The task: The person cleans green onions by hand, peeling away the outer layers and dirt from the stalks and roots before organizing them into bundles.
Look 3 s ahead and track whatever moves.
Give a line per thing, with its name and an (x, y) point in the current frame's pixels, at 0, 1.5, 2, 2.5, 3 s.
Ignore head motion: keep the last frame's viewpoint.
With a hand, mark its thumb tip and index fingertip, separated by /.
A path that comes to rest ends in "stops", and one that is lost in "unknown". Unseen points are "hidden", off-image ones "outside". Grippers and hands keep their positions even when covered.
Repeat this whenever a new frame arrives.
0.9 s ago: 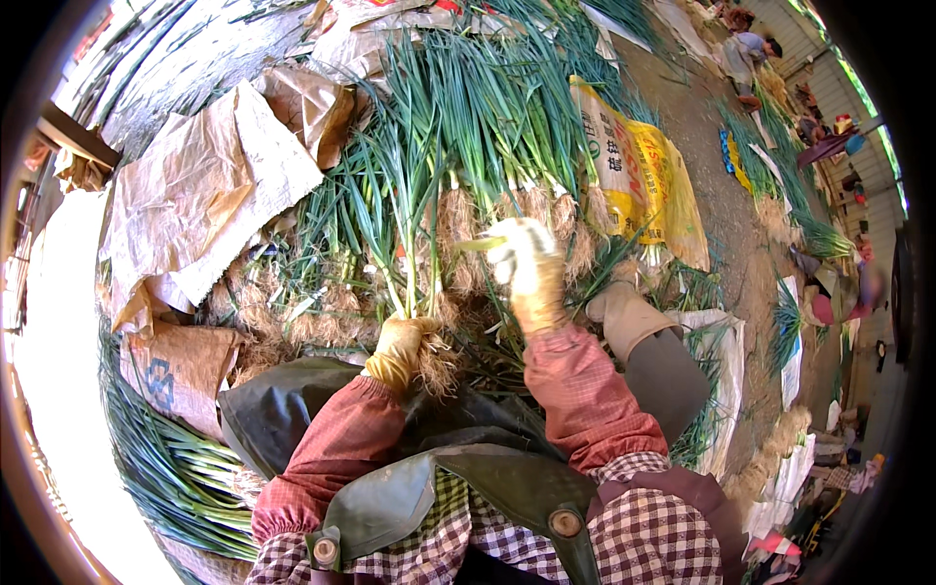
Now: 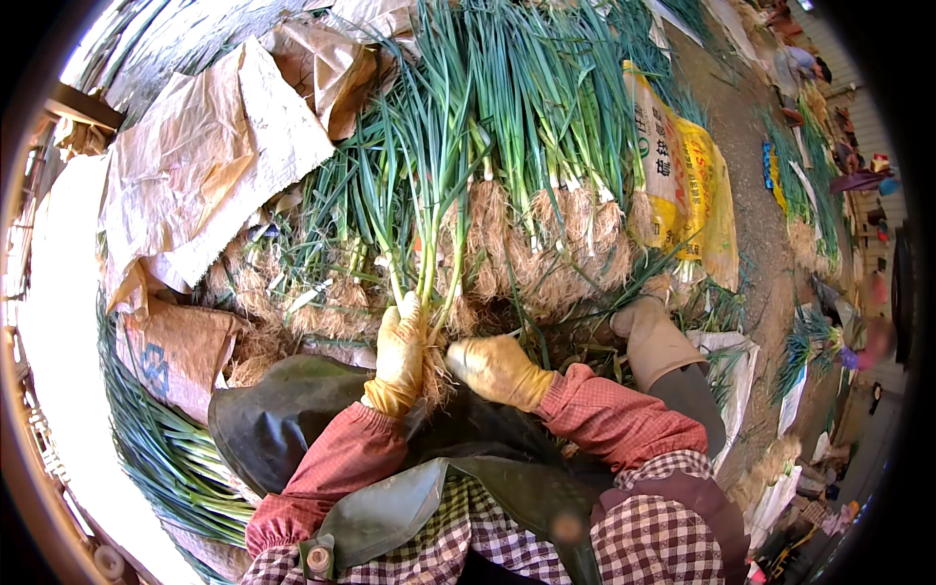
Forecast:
bunch of green onions: (429, 234) (466, 250) (476, 244) (446, 249) (467, 255)
left hand: (410, 294)/(427, 302) (470, 327)/(469, 306) (470, 325)/(482, 312) (453, 323)/(448, 311) (475, 332)/(478, 323)
right hand: (456, 371)/(461, 365) (504, 327)/(504, 319) (498, 276)/(484, 271) (471, 343)/(468, 336) (481, 298)/(467, 300)

